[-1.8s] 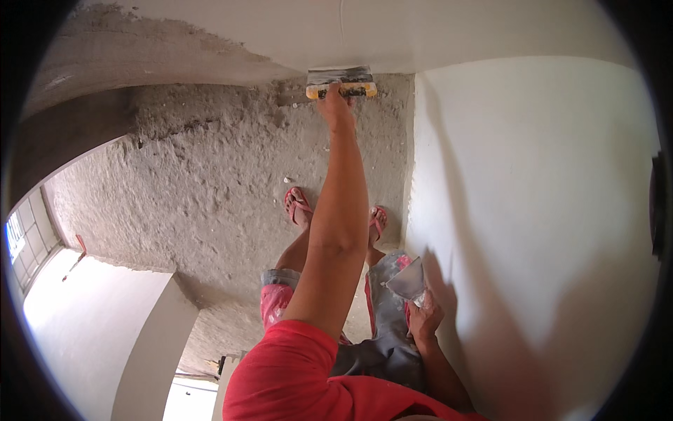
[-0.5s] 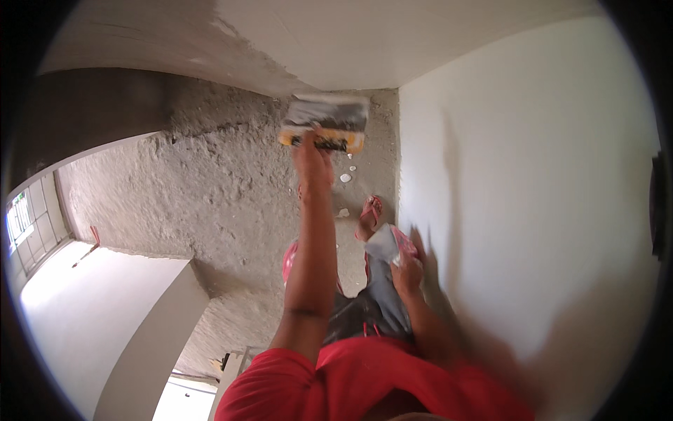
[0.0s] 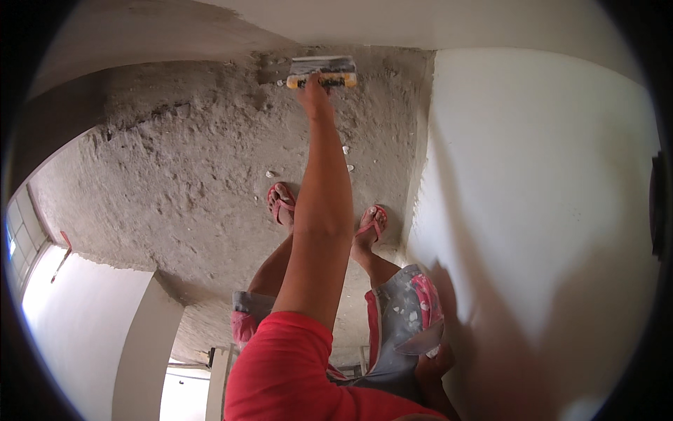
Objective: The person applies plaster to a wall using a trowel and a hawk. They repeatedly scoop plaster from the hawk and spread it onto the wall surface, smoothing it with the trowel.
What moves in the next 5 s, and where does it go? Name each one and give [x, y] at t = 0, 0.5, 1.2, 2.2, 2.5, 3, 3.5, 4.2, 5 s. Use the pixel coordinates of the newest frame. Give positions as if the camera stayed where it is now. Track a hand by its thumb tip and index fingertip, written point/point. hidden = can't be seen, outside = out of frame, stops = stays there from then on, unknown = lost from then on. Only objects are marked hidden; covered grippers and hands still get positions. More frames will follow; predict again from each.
wide plastering blade with orange and black grip: [322, 72] [324, 61] [305, 12] [349, 73] [354, 72] [359, 60] [431, 2] [352, 172] [346, 71]
small metal putty knife: [423, 341] [425, 343] [406, 315] [415, 340] [419, 351] [416, 344] [403, 319] [398, 321] [417, 353]
left hand: [315, 72]/[316, 76] [317, 60]/[316, 66] [268, 4]/[270, 18] [345, 83]/[340, 85] [351, 72]/[347, 74] [352, 55]/[350, 61] outside [320, 183]/[310, 163] [340, 67]/[339, 72]
right hand: [424, 342]/[434, 339] [424, 345]/[433, 348] [412, 334]/[426, 319] [419, 346]/[427, 344] [422, 343]/[431, 340] [421, 345]/[429, 343] [411, 337]/[424, 324] [409, 338]/[421, 322] [420, 347]/[428, 347]

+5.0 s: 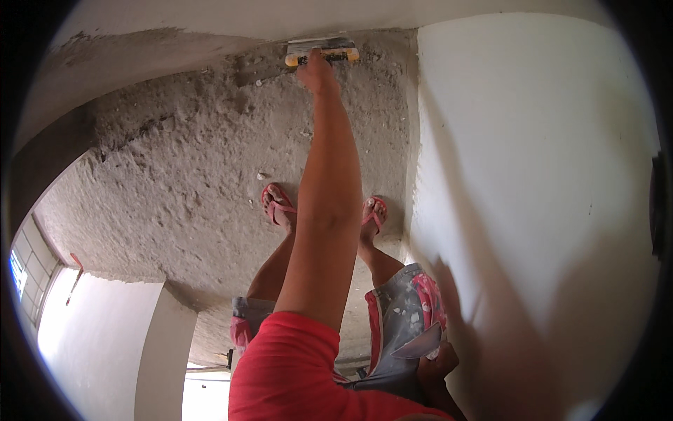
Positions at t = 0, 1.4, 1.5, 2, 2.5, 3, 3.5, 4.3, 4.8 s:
wide plastering blade with orange and black grip: [322, 52] [286, 44] [281, 38] hidden [294, 117] [297, 55] [277, 43] hidden [164, 370]
small metal putty knife: [422, 344] [418, 325] [415, 322] [403, 296] [408, 312] [427, 333] [416, 317] [437, 318] [397, 385]
left hand: [315, 48]/[315, 53] [273, 40]/[277, 44] [262, 37]/[268, 41] unknown
right hand: [425, 338]/[433, 338] [425, 338]/[433, 336] [423, 337]/[432, 333] [419, 313]/[432, 293] [422, 327]/[430, 320] [428, 337]/[436, 341] [423, 334]/[433, 331] [439, 341]/[460, 319] [387, 404]/[406, 381]

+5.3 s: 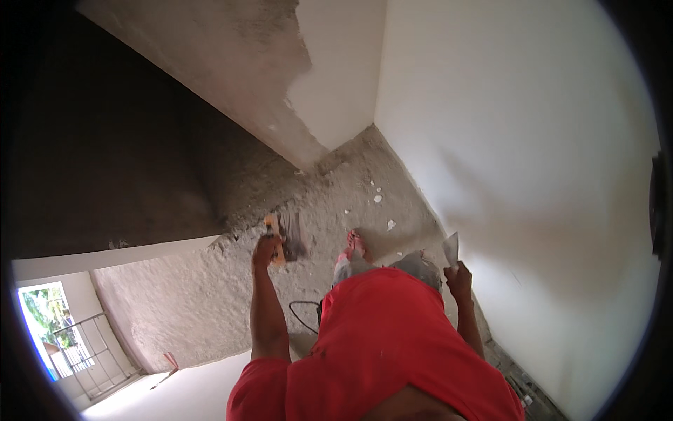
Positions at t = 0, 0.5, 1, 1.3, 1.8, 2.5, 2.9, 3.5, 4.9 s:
wide plastering blade with orange and black grip: [284, 238] [306, 241] [389, 290] [408, 317] [261, 256] [293, 300] [288, 362] [304, 287] [380, 386]
small metal putty knife: [452, 250] [471, 301] [442, 299] [439, 300] [478, 317] [501, 322] [508, 314] [488, 319] [479, 248]
left hand: [280, 240]/[278, 243] [302, 250]/[295, 237] [390, 308]/[369, 282] [394, 319]/[406, 310] [260, 262]/[254, 258] [292, 312]/[286, 306] [286, 361]/[283, 361] [305, 292]/[299, 291] [384, 392]/[382, 392]
right hand: [447, 268]/[452, 270] [467, 318]/[470, 317] [447, 327]/[454, 311] [444, 319]/[454, 300] [466, 338]/[474, 330] [488, 335]/[489, 333] [491, 326]/[492, 328] [475, 328]/[477, 325] [478, 269]/[482, 264]

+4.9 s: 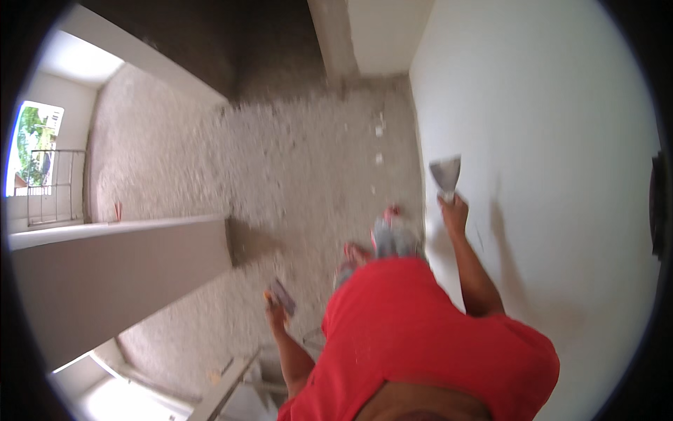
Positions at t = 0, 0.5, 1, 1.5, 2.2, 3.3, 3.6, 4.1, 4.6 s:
wide plastering blade with orange and black grip: [281, 299] [304, 325] [333, 324] [421, 341] [383, 383] [327, 402] [321, 397] [327, 399] [329, 405]
small metal putty knife: [446, 176] [398, 187] [355, 186] [314, 245] [311, 373] [333, 390] [335, 398] stops
left hand: [281, 307]/[279, 307] [293, 314]/[294, 320] [332, 329]/[339, 327] [424, 345]/[425, 344] [392, 383]/[389, 381] [324, 403]/[322, 402] [320, 398]/[319, 396] [326, 401]/[325, 399] [328, 404]/[326, 402]
right hand: [437, 197]/[443, 197] [402, 208]/[412, 207] [374, 200]/[371, 192] [330, 245]/[332, 241] [317, 370]/[316, 367] [336, 392]/[333, 391] [338, 401]/[336, 399] stops

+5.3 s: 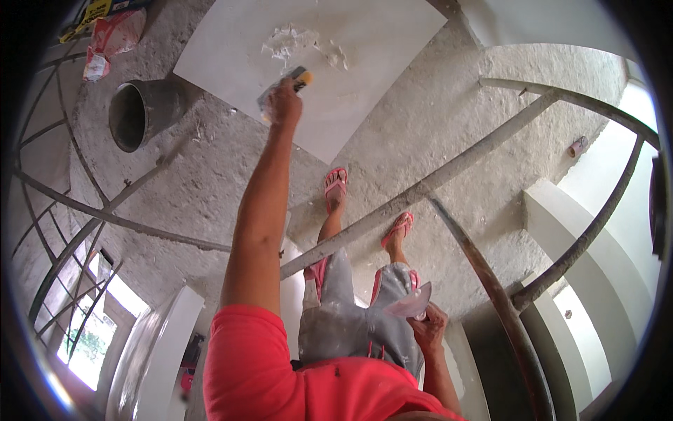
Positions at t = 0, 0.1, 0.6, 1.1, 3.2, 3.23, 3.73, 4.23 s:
wide plastering blade with orange and black grip: [284, 92] [283, 96] [319, 82] [286, 87] [322, 61] [325, 63] [316, 169] [388, 382]
small metal putty knife: [411, 304] [411, 301] [404, 304] [410, 301] [412, 244] [413, 245] [406, 249] [432, 345]
left hand: [295, 95]/[297, 85] [298, 98]/[298, 91] [315, 80]/[314, 76] [293, 96]/[296, 86] [332, 70]/[335, 63] [335, 69]/[336, 64] [307, 202]/[289, 171] [382, 379]/[396, 388]
right hand: [410, 313]/[414, 309] [408, 313]/[412, 309] [403, 317]/[408, 312] [409, 315]/[413, 309] [406, 257]/[412, 250] [407, 258]/[413, 252] [407, 275]/[412, 265] [422, 360]/[429, 352]

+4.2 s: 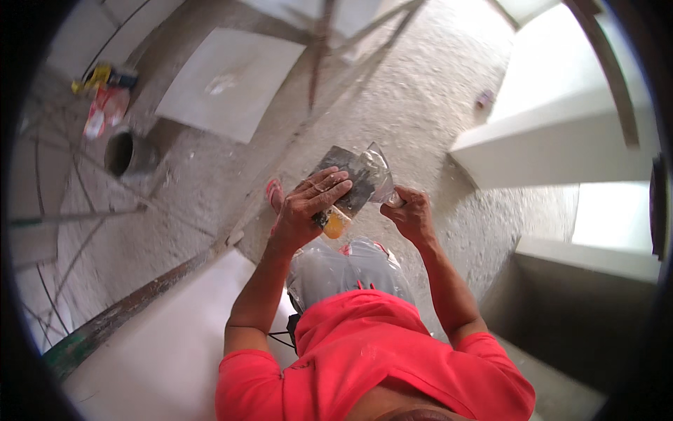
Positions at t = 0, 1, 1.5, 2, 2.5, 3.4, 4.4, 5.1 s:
wide plastering blade with orange and black grip: [339, 189] [379, 178] [395, 208] [399, 229] [420, 209] hidden hidden hidden
small metal putty knife: [379, 177] [429, 241] [436, 241] [373, 264] [290, 243] [314, 251] [290, 270] [309, 273]
left hand: [337, 205]/[346, 180] [374, 165]/[384, 172] [394, 188]/[406, 201] [394, 211]/[403, 225] [411, 193]/[432, 205] unknown
right hand: [386, 207]/[386, 196] [389, 239]/[392, 252] [401, 224]/[413, 236] [351, 272]/[364, 279] [268, 229]/[274, 239] [286, 213]/[286, 221] [270, 251]/[272, 255] [287, 256]/[286, 260]

